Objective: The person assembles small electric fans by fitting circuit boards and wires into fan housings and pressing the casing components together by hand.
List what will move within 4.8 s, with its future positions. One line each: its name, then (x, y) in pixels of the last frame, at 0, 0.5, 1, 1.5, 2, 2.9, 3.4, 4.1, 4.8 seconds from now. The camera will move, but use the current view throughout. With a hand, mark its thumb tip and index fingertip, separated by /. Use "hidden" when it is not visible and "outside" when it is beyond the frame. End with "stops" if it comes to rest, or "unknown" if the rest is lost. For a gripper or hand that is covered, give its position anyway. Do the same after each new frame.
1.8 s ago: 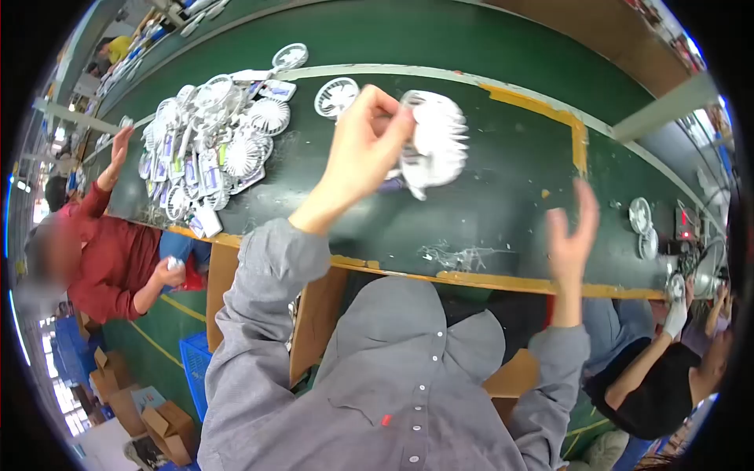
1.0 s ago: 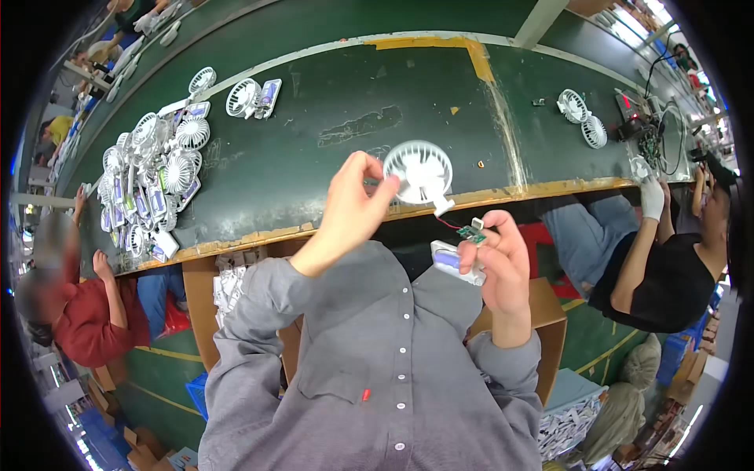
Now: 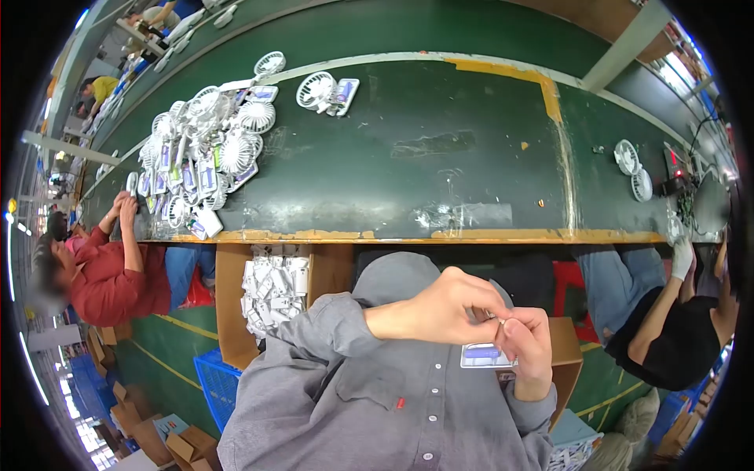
white fan head with wired circuit board: (489, 259) (486, 264) (551, 256) (593, 174) (622, 169) (622, 169) (622, 169) (622, 169) hidden
white fan head with wired circuit board: (316, 91) (316, 91) (316, 91) (318, 88) (459, 88) (513, 204) (483, 319) (473, 335) (505, 292)
white handle casing with purple battery: (344, 97) (344, 97) (344, 97) (344, 97) (420, 188) (484, 311) (513, 323) (508, 376) (503, 340)
left hand: (493, 319)/(503, 313) (425, 207)/(439, 196) (482, 192)/(497, 168) (333, 102)/(312, 83) (458, 147)/(452, 65) (513, 251)/(509, 190) (512, 305)/(532, 280) (506, 309)/(507, 310) (478, 318)/(498, 307)
right hand: (508, 322)/(502, 345) (520, 389)/(536, 380) (573, 269)/(558, 244) (590, 186)/(592, 181) (498, 190)/(514, 147) (505, 291)/(482, 293) (552, 283)/(510, 308) (511, 335)/(497, 342) (498, 310)/(495, 322)

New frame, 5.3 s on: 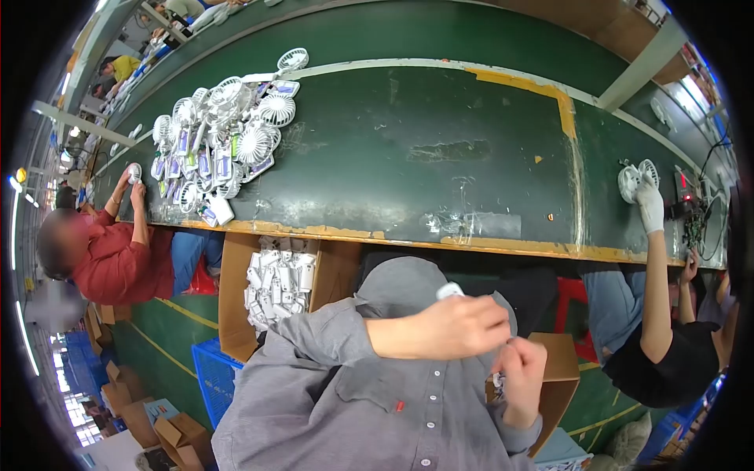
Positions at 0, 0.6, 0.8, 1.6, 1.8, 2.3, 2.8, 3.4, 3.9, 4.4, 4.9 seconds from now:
white fan head with wired circuit board: (450, 293) (496, 260) (516, 244) (549, 254) (574, 241) (611, 183) (631, 196) stops
white handle casing with purple battery: (500, 380) (530, 411) hidden hidden hidden hidden hidden hidden hidden hidden hidden
white fan head with wired circuit board: (292, 60) (292, 60) (292, 60) (292, 60) (292, 60) (292, 60) (335, 31) (632, 180) (550, 305) (529, 273) (540, 261)
white handle casing with purple battery: (284, 88) (284, 88) (284, 88) (284, 88) (284, 88) (302, 89) (327, 91) (431, 193) (543, 341) (540, 354) (513, 424)
left hand: (491, 339)/(494, 332) (480, 288)/(485, 279) (488, 264)/(490, 252) (509, 137)/(504, 114) (388, 71)/(375, 49) (301, 77)/(288, 73) (332, 37)/(330, 41) (590, 199)/(593, 195) (534, 277)/(546, 258) (528, 313)/(544, 310) (504, 234)/(513, 228)
right hand: (504, 353)/(497, 370) (545, 393)/(540, 407) (523, 409)/(534, 409) (593, 268)/(550, 225) (609, 241)/(579, 215) (602, 191)/(612, 178) (562, 226)/(573, 210) (556, 249)/(552, 241) (556, 315)/(550, 309) (540, 320)/(534, 326) (519, 398)/(527, 396)

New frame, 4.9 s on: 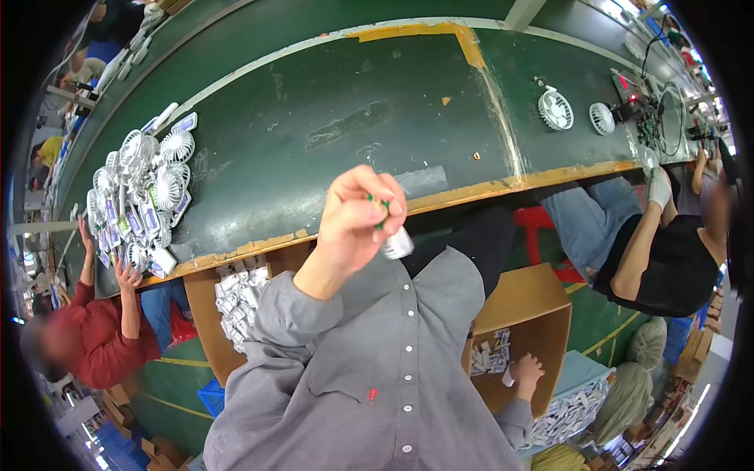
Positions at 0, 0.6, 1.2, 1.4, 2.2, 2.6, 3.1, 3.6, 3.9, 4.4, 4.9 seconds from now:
white fan head with wired circuit board: (397, 241) (476, 213) (529, 127) (531, 108) (548, 101) stops
white fan head with wired circuit board: (177, 146) (177, 146) (194, 137) (200, 135) (452, 73) (438, 211) (389, 255) (429, 291) (407, 318) (429, 289) (459, 245)
white handle casing with battery: hidden hidden hidden hidden (510, 156) (474, 292) (468, 333) (458, 369) (467, 401) hidden hidden
left hand: (374, 209)/(380, 198) (394, 100)/(371, 68) (210, 134)/(191, 117) (212, 138)/(185, 122) (361, 36)/(440, 40) (406, 176)/(408, 152) (446, 305)/(468, 293) (444, 336)/(457, 331) (450, 366)/(459, 359) (449, 281)/(455, 264) (379, 217)/(380, 165)
right hand: (507, 348)/(515, 343) (510, 215)/(494, 195) (533, 135)/(538, 130) (526, 118)/(531, 106) (464, 165)/(465, 152) (521, 255)/(509, 265) (467, 296)/(465, 310) (465, 337)/(463, 350) (479, 380)/(483, 391) (491, 340)/(524, 315) (475, 237)/(481, 212)

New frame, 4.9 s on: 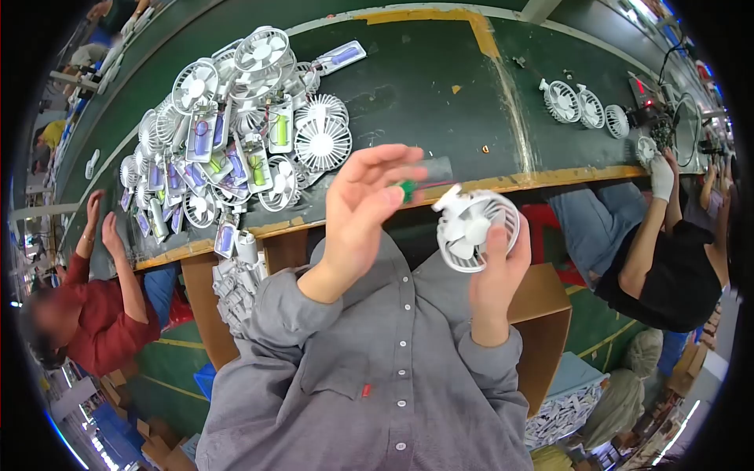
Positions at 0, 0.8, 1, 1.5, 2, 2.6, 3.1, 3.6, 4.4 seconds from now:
white fan head with wired circuit board: (477, 231) (503, 153) (522, 103) (570, 101) (570, 101) (570, 101) hidden hidden hidden
white fan head with wired circuit board: (196, 86) (196, 86) (196, 86) (196, 86) (196, 86) (181, 91) (358, 41) (511, 226) (425, 233)
white handle casing with purple battery: (200, 135) (200, 135) (200, 135) (200, 135) (200, 135) (200, 133) (370, 132) (480, 290) (446, 298)
left hand: (403, 199)/(405, 150) (424, 182)/(411, 149) (307, 212)/(283, 195) (247, 250)/(219, 235) (251, 230)/(235, 226) (204, 130)/(191, 110) (371, 126)/(346, 27) (480, 280)/(490, 247) (432, 282)/(445, 270)
right hand: (489, 226)/(495, 203) (516, 173)/(514, 158) (523, 123)/(528, 116) (479, 132)/(489, 111) (398, 227)/(398, 208) (428, 235)/(428, 221) (495, 214)/(440, 194) (490, 273)/(484, 238) (450, 281)/(441, 281)

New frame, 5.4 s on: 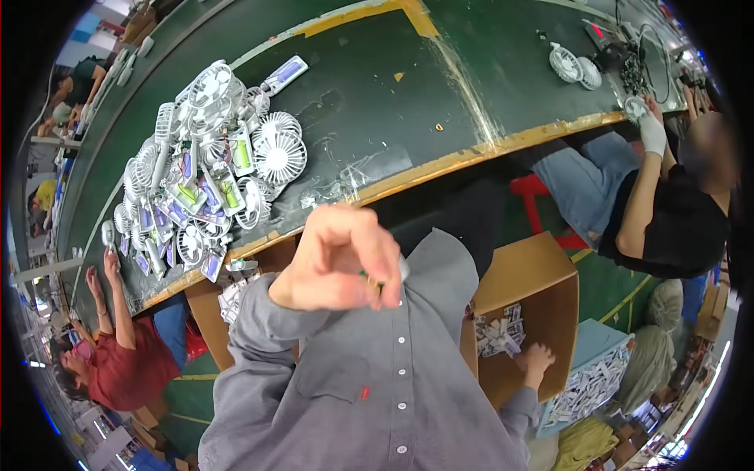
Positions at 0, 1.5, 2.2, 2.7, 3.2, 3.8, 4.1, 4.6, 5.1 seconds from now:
white fan head with wired circuit board: (401, 267) (544, 64) stops
white fan head with wired circuit board: hidden (84, 71) (414, 81) (441, 216) (483, 265) (428, 218) (484, 223) (483, 200) (459, 180)
white handle casing with purple battery: hidden (166, 125) (463, 266) (484, 303) (532, 302) hidden hidden hidden hidden
left hand: (374, 293)/(374, 277) (102, 90)/(103, 69) (437, 130)/(383, 73) (465, 277)/(491, 261) (485, 318)/(494, 312) (401, 172)/(397, 155) (398, 255)/(397, 235) (432, 243)/(422, 158) (453, 174)/(460, 138)
right hand: (517, 334)/(527, 330) (540, 81)/(546, 67) (479, 215)/(456, 234) (479, 270)/(469, 281) (490, 322)/(490, 330) (501, 312)/(532, 283) (515, 223)/(453, 190) (489, 176)/(436, 175) (490, 180)/(442, 170)

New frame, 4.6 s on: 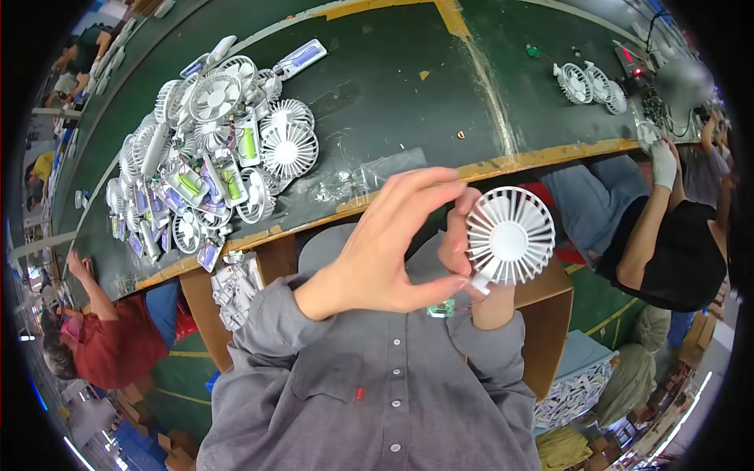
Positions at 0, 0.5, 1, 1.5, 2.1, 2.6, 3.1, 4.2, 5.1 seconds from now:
white fan head with wired circuit board: (509, 235) (492, 213) (516, 150) (553, 76) (560, 81) stops
white fan head with wired circuit board: hidden hidden hidden hidden (114, 45) (370, 136) (432, 226) (263, 313) (503, 205)
white handle casing with green battery: hidden hidden hidden hidden (167, 115) (500, 268) (499, 251) (512, 344) hidden
left hand: (452, 274)/(458, 188) (489, 210)/(496, 167) (300, 104)/(285, 80) (159, 115)/(141, 99) (92, 75)/(108, 59) (364, 146)/(356, 128) (448, 245)/(476, 200) (270, 264)/(261, 249) (314, 109)/(303, 74)
right hand: (516, 207)/(463, 199) (514, 208)/(467, 190) (545, 165)/(526, 147) (539, 93)/(545, 74) (430, 209)/(460, 161) (478, 287)/(490, 207) (535, 266)/(493, 222) (522, 327)/(517, 329) (549, 218)/(529, 199)

